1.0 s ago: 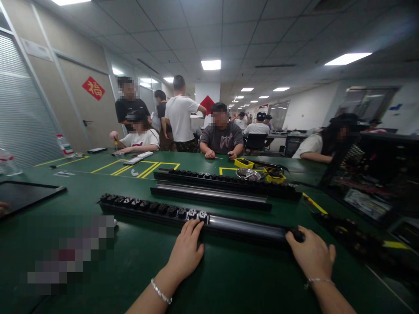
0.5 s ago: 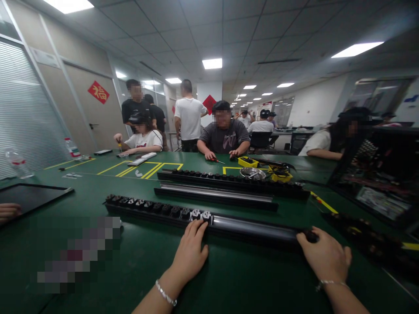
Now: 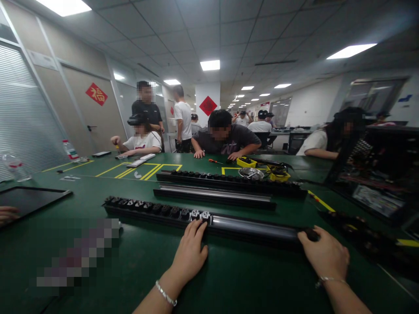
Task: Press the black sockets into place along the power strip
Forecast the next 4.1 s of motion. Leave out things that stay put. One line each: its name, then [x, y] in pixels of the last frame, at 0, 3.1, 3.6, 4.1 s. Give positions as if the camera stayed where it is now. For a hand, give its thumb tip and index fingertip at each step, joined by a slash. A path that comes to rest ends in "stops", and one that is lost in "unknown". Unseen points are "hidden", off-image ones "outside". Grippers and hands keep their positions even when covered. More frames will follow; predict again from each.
black socket module: [312, 235] [336, 239] hidden hidden
right hand: [302, 230]/[311, 231] [324, 235]/[326, 236] unknown

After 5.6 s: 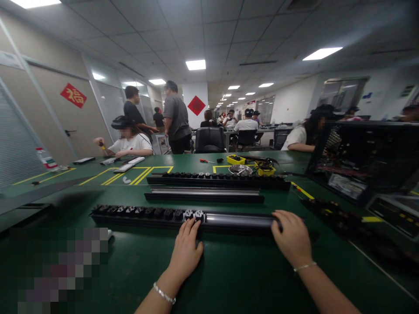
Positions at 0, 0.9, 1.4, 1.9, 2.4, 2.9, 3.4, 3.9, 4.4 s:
black socket module: [278, 223] [200, 215] [201, 215] [201, 215] [203, 215] [205, 215] [205, 215] stops
right hand: [275, 223]/[272, 215] [198, 216]/[201, 211] [200, 217]/[203, 211] [200, 217]/[203, 211] [202, 216]/[204, 212] [204, 216]/[206, 212] [203, 215]/[207, 213] [204, 215]/[208, 213] [206, 216]/[209, 213]

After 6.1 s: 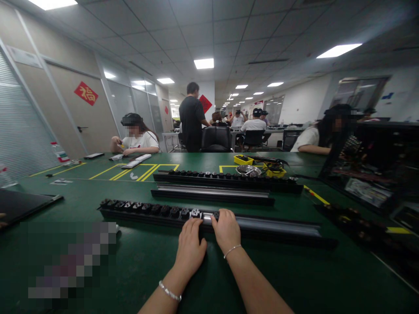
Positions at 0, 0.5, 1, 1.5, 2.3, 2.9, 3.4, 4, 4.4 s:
black socket module: [217, 215] [219, 215] [220, 216] [221, 216] [225, 217] [227, 217] stops
right hand: [214, 216]/[217, 214] [216, 216]/[220, 214] [217, 215]/[221, 214] [218, 215]/[223, 214] [222, 216]/[226, 215] [223, 216]/[227, 216] [224, 216]/[229, 215] stops

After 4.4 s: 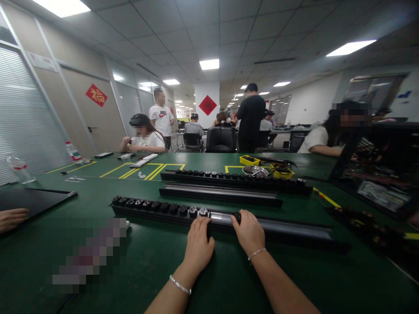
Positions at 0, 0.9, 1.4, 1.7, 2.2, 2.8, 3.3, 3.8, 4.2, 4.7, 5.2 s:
black socket module: [238, 217] [243, 218] [244, 218] [245, 218] [245, 218] [246, 218] [247, 218] [248, 219] [249, 218] stops
right hand: [234, 216]/[238, 215] [239, 216]/[243, 217] [240, 216]/[244, 217] [240, 216]/[244, 218] [241, 217]/[244, 218] [241, 217]/[246, 216] [242, 217]/[247, 216] [243, 217]/[248, 217] [244, 217]/[249, 216] stops

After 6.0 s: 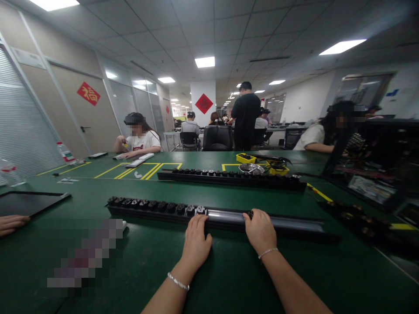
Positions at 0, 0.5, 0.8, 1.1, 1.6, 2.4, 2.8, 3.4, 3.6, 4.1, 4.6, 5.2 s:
black socket module: [250, 215] [250, 215] [252, 215] [253, 215] [254, 215] [257, 216] [258, 216] [261, 217] [262, 216] [263, 216] [264, 217] [267, 217]
right hand: [245, 213]/[250, 213] [245, 213]/[250, 213] [248, 213]/[253, 213] [248, 213]/[252, 213] [250, 214]/[255, 215] [253, 215]/[258, 217] [254, 215]/[260, 220] [256, 215]/[261, 219] [257, 215]/[261, 217] [259, 215]/[262, 216] [259, 214]/[263, 213] [263, 214]/[269, 210]

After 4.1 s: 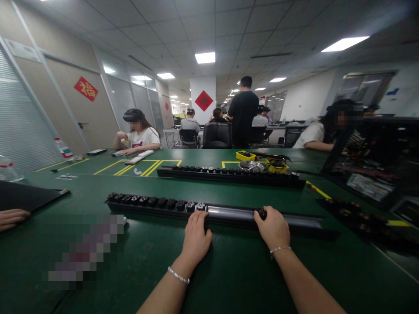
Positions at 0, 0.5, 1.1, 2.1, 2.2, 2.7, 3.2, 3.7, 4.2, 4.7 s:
black socket module: [263, 213] [263, 214] [266, 213] [269, 214] [269, 214] [271, 214] [273, 214] stops
right hand: [258, 212]/[261, 213] [258, 211]/[262, 210] [262, 211]/[268, 207] [264, 211]/[268, 213] [264, 211]/[268, 213] [267, 212]/[270, 212] [266, 212]/[271, 218] [267, 213]/[272, 216] stops

